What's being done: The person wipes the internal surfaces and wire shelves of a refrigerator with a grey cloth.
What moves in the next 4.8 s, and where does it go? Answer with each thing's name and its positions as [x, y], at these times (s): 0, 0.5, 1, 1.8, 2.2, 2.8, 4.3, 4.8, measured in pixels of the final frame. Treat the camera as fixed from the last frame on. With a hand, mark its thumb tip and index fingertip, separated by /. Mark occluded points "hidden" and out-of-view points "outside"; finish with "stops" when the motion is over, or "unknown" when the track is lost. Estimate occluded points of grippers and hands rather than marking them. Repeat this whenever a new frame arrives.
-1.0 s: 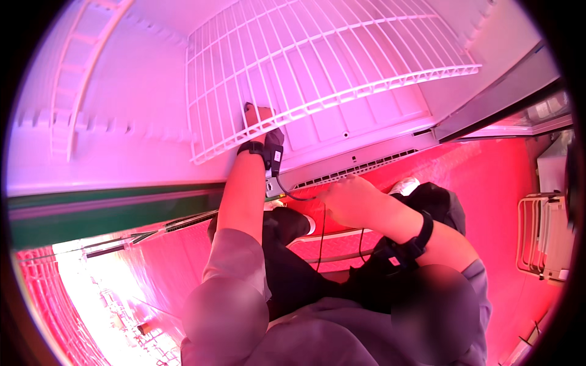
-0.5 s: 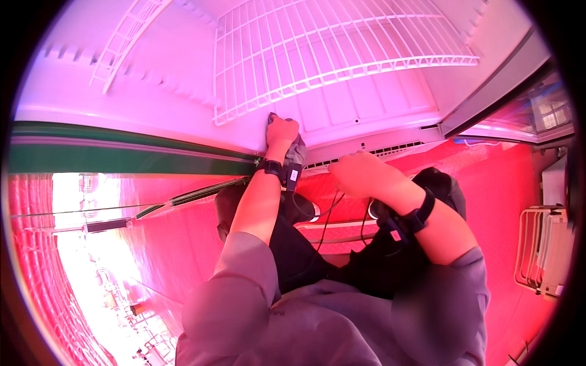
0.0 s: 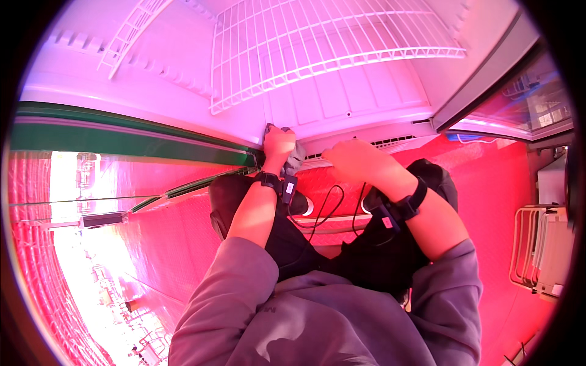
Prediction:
grey cloth: [291, 154] [284, 146] [286, 140] [298, 152] [300, 149] [300, 149] [312, 136] [314, 142]
left hand: [287, 131]/[270, 129] [310, 146]/[293, 123] [309, 141]/[288, 120] [294, 129]/[290, 124] [303, 132]/[292, 119] [292, 125]/[282, 123] [313, 122]/[303, 110] [318, 143]/[309, 128]
right hand: [335, 172]/[335, 161] [332, 172]/[333, 160] [335, 169]/[336, 159] [335, 168]/[337, 158] [335, 169]/[336, 158] [337, 168]/[338, 158] [318, 137]/[323, 126] [321, 134]/[327, 125]

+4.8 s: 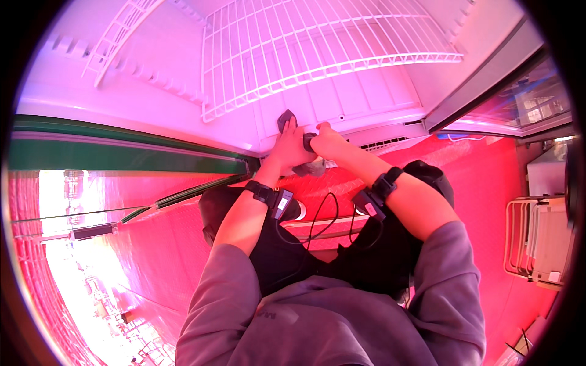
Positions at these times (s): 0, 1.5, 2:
grey cloth: [305, 146] [291, 152] [290, 155]
left hand: [309, 148]/[299, 133] [286, 141]/[284, 124] [286, 148]/[284, 126]
right hand: [313, 139]/[317, 129] [311, 144]/[309, 132] [310, 157]/[308, 148]

